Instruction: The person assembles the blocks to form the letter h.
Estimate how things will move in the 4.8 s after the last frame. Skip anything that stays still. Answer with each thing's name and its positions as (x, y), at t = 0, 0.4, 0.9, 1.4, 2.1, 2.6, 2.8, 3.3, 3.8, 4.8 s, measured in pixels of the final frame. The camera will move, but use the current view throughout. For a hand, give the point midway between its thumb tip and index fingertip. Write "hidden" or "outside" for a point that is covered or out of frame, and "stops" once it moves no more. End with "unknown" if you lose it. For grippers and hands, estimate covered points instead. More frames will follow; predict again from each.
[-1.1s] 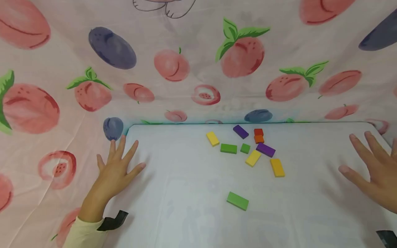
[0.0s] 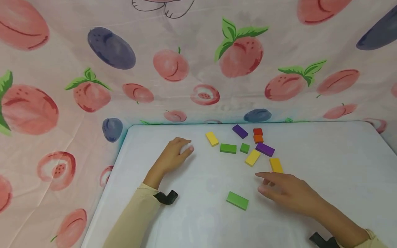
yellow rectangular block: (212, 138) (212, 138) (212, 138) (212, 139) (205, 149) (200, 170) (204, 179) (211, 186) stops
green rectangular block: (238, 200) (238, 200) (236, 200) (236, 200) (235, 200) (229, 174) (226, 168) (216, 164) (215, 167) (213, 167)
left hand: (193, 145) (205, 139) (212, 136) (213, 138) (206, 146) (202, 165) (205, 173) (211, 180) stops
right hand: (257, 183) (244, 195) (241, 201) (241, 201) (236, 202) (229, 174) (227, 169) (218, 162) (216, 164) (215, 166)

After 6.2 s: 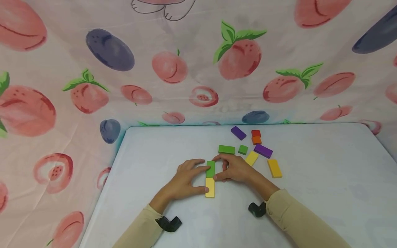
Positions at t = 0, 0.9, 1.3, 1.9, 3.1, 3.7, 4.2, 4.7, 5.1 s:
right hand: (214, 169) (214, 169) (214, 168) (213, 169) (213, 170) (213, 169) (223, 155) (230, 146) (229, 149)

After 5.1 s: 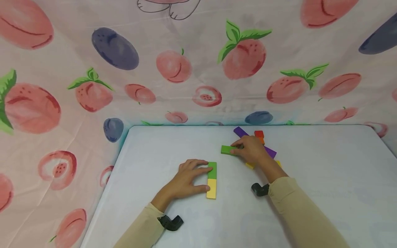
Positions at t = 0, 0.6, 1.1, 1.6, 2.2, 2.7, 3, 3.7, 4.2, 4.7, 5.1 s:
green rectangular block: (229, 150) (229, 151) (230, 149) (224, 145) (217, 149) (217, 151) (217, 151) (216, 152) (215, 153) stops
right hand: (232, 149) (232, 152) (233, 147) (225, 142) (218, 146) (218, 149) (217, 149) (216, 148) (217, 149) (217, 152) (216, 152)

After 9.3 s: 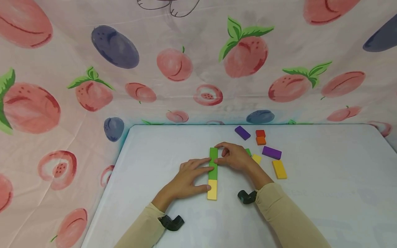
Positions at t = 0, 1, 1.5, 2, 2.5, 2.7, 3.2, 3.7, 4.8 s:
right hand: (216, 154) (221, 147) (240, 145) (259, 145) (268, 152) (271, 151) (272, 152) stops

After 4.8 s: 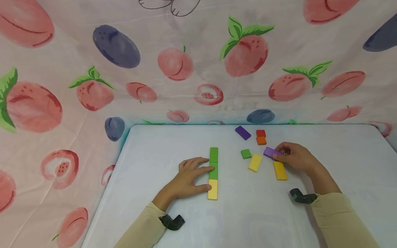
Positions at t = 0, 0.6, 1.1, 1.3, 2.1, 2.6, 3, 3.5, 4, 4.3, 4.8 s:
purple rectangular block: (273, 154) (274, 148) (266, 143) (260, 141) (231, 146) (223, 143) (220, 138) stops
right hand: (274, 154) (274, 148) (268, 144) (262, 142) (234, 148) (224, 140) (222, 135) stops

